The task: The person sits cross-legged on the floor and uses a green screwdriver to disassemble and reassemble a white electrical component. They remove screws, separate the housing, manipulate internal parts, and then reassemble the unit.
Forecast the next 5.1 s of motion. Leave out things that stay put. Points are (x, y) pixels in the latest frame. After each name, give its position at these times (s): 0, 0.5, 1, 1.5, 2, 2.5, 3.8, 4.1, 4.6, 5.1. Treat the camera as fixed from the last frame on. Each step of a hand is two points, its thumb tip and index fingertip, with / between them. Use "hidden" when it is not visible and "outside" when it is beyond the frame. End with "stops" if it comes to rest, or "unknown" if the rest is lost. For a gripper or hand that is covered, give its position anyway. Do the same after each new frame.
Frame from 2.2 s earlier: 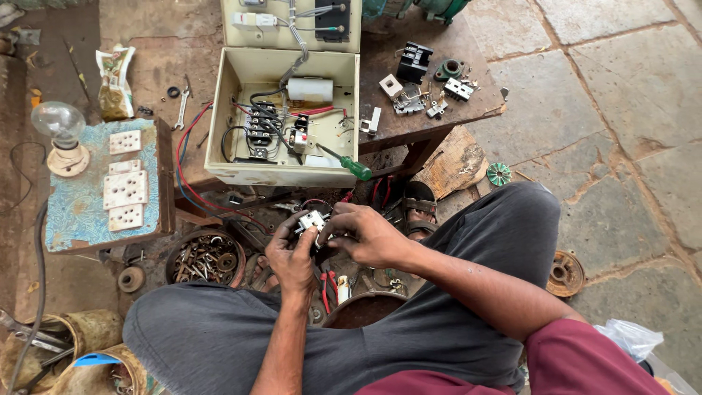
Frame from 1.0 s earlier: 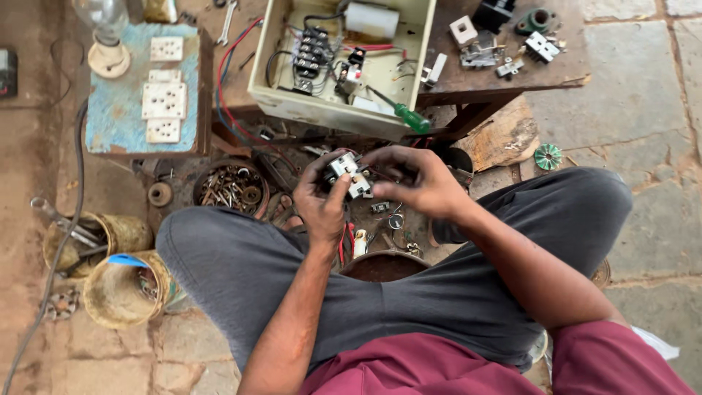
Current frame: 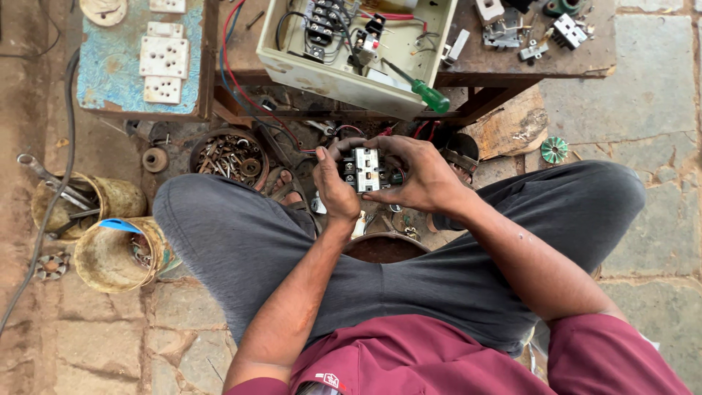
black contactor housing: (360, 171) (362, 175) (362, 175) (360, 171) (361, 172) (356, 176) (330, 141) (356, 140) (369, 152) (372, 155)
white contactor cover: (367, 170) (372, 176) (373, 176) (377, 173) (391, 168) (428, 137) hidden (355, 173) hidden hidden
left hand: (317, 151)/(362, 144) (325, 153)/(363, 144) (322, 152)/(365, 148) (324, 150)/(366, 147) (321, 148)/(362, 147) (310, 155)/(352, 146) (306, 127)/(320, 115) (345, 136)/(346, 118) (378, 154)/(374, 135) (375, 156)/(371, 136)
right hand: (369, 199)/(367, 143) (374, 201)/(371, 146) (371, 202)/(372, 144) (377, 201)/(379, 144) (385, 196)/(391, 142) (463, 152)/(412, 123) (358, 183)/(354, 177) (392, 178)/(389, 172) (389, 153)/(388, 147) (388, 151)/(389, 148)

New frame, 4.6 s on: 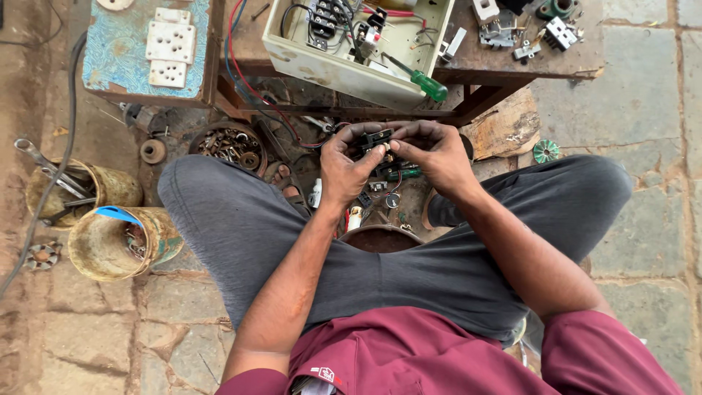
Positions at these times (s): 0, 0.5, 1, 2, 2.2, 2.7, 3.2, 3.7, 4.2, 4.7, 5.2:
black contactor housing: (374, 146) (377, 149) (374, 147) (374, 151) (378, 151) (376, 150) (373, 147) (373, 147) (371, 149) (367, 142) (399, 142)
left hand: (383, 148)/(380, 129) (380, 149)/(376, 130) (379, 149)/(376, 127) (380, 153)/(380, 133) (381, 153)/(383, 133) (383, 156)/(386, 134) (382, 151)/(382, 128) (377, 151)/(378, 126) (375, 152)/(377, 126) (379, 152)/(379, 127) (406, 173)/(443, 156)
right hand: (394, 146)/(393, 141) (393, 145)/(394, 142) (393, 152)/(387, 140) (402, 151)/(403, 141) (401, 155)/(403, 147) (400, 162)/(398, 150) (395, 153)/(398, 146) (391, 146)/(391, 140) (393, 149)/(393, 142) (413, 124)/(393, 137) (414, 141)/(398, 141)

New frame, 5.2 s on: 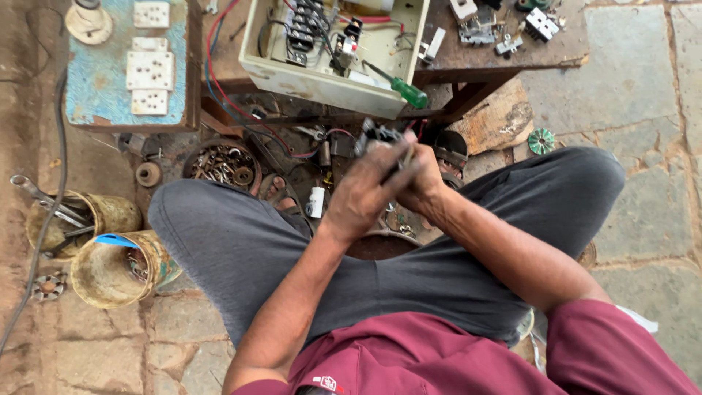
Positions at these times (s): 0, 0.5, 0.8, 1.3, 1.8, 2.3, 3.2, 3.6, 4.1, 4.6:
black contactor housing: (381, 143) (392, 136) (370, 131) (354, 147) (360, 155) (362, 155) (333, 143) (322, 141) (321, 140) (340, 165)
left hand: (389, 173)/(421, 155) (386, 185)/(408, 153) (379, 158)/(344, 108) (344, 141)/(332, 118) (352, 146)/(342, 124) (354, 146)/(341, 125) (342, 143)/(316, 121) (327, 139)/(302, 121) (308, 136)/(294, 121) (309, 148)/(341, 131)
right hand: (397, 141)/(381, 141) (414, 142)/(393, 143) (394, 136)/(375, 149) (381, 143)/(381, 136) (382, 153)/(378, 147) (382, 150)/(383, 143) (395, 147)/(385, 156) (368, 194)/(368, 187) (349, 178)/(361, 177) (364, 176)/(366, 123)

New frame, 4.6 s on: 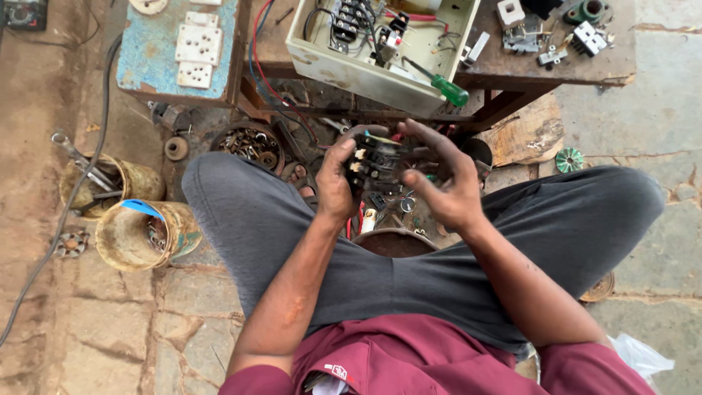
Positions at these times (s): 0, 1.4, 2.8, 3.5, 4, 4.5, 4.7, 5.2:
black contactor housing: (375, 161) (391, 160) (407, 157) (398, 156) (392, 154) (391, 152) (392, 151) (429, 160)
left hand: (347, 140)/(380, 127) (384, 162)/(383, 129) (403, 174)/(390, 125) (402, 177)/(387, 138) (397, 173)/(380, 137) (395, 171)/(379, 133) (393, 170)/(379, 131) (432, 191)/(457, 176)
right hand: (400, 173)/(408, 122) (409, 177)/(416, 129) (426, 158)/(428, 131) (407, 176)/(415, 144) (409, 176)/(421, 161) (409, 175)/(409, 161) (410, 172)/(410, 161) (447, 142)/(421, 145)

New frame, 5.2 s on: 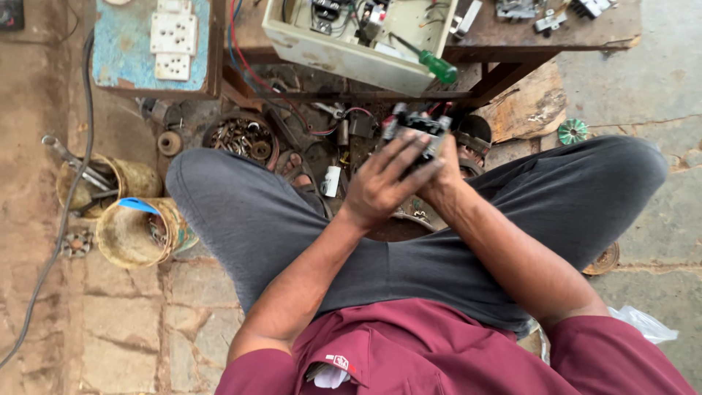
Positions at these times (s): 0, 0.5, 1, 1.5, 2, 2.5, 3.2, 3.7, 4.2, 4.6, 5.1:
black contactor housing: (415, 137) (417, 136) (381, 118) (366, 116) (372, 125) (369, 120) (379, 125) (398, 138) (373, 115) (378, 125) (377, 132)
left hand: (417, 169)/(440, 150) (419, 176)/(441, 163) (388, 139)/(362, 97) (371, 132)/(348, 95) (373, 136)/(355, 101) (373, 135)/(353, 99) (384, 148)/(365, 114) (392, 157)/(392, 132) (373, 138)/(349, 99) (379, 142)/(359, 104) (374, 141)/(358, 108)
right hand: (434, 117)/(407, 122) (440, 116)/(421, 120) (420, 122)/(397, 129) (389, 140)/(389, 123) (390, 143)/(398, 136) (388, 142)/(395, 131) (406, 136)/(397, 131) (418, 127)/(399, 125) (401, 138)/(401, 126) (403, 142)/(399, 133) (400, 141)/(402, 133)

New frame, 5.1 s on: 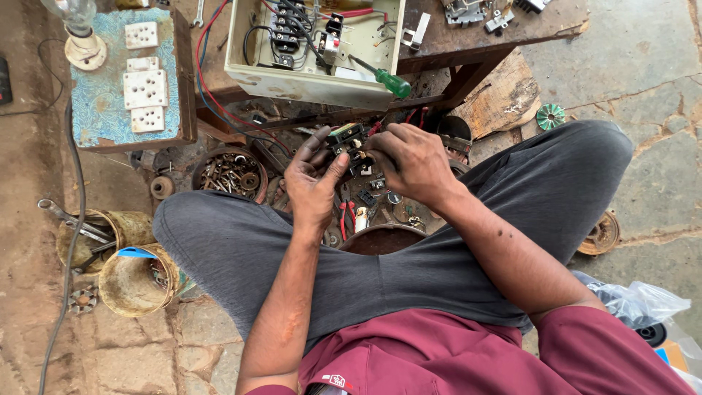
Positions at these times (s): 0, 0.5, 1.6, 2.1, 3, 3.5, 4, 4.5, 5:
black contactor housing: (350, 147) (349, 153) (362, 145) (352, 152) (351, 154) (391, 194) (377, 175) (368, 207) (357, 192)
contact carrier with brass contacts: hidden hidden hidden hidden hidden (317, 165) (307, 156) (332, 167) (344, 158)
left hand: (348, 156)/(330, 127) (350, 158)/(331, 131) (369, 171)/(356, 141) (338, 159)/(327, 130) (311, 152)/(346, 145) (286, 156)/(316, 144) (281, 148)/(307, 140) (313, 156)/(329, 151) (325, 149)/(341, 147)
right hand: (373, 153)/(373, 145) (374, 155)/(376, 147) (383, 137)/(365, 134) (343, 194)/(371, 116) (349, 189)/(361, 126) (411, 200)/(398, 170) (378, 189)/(395, 171) (356, 208)/(363, 194) (362, 133)/(359, 143)

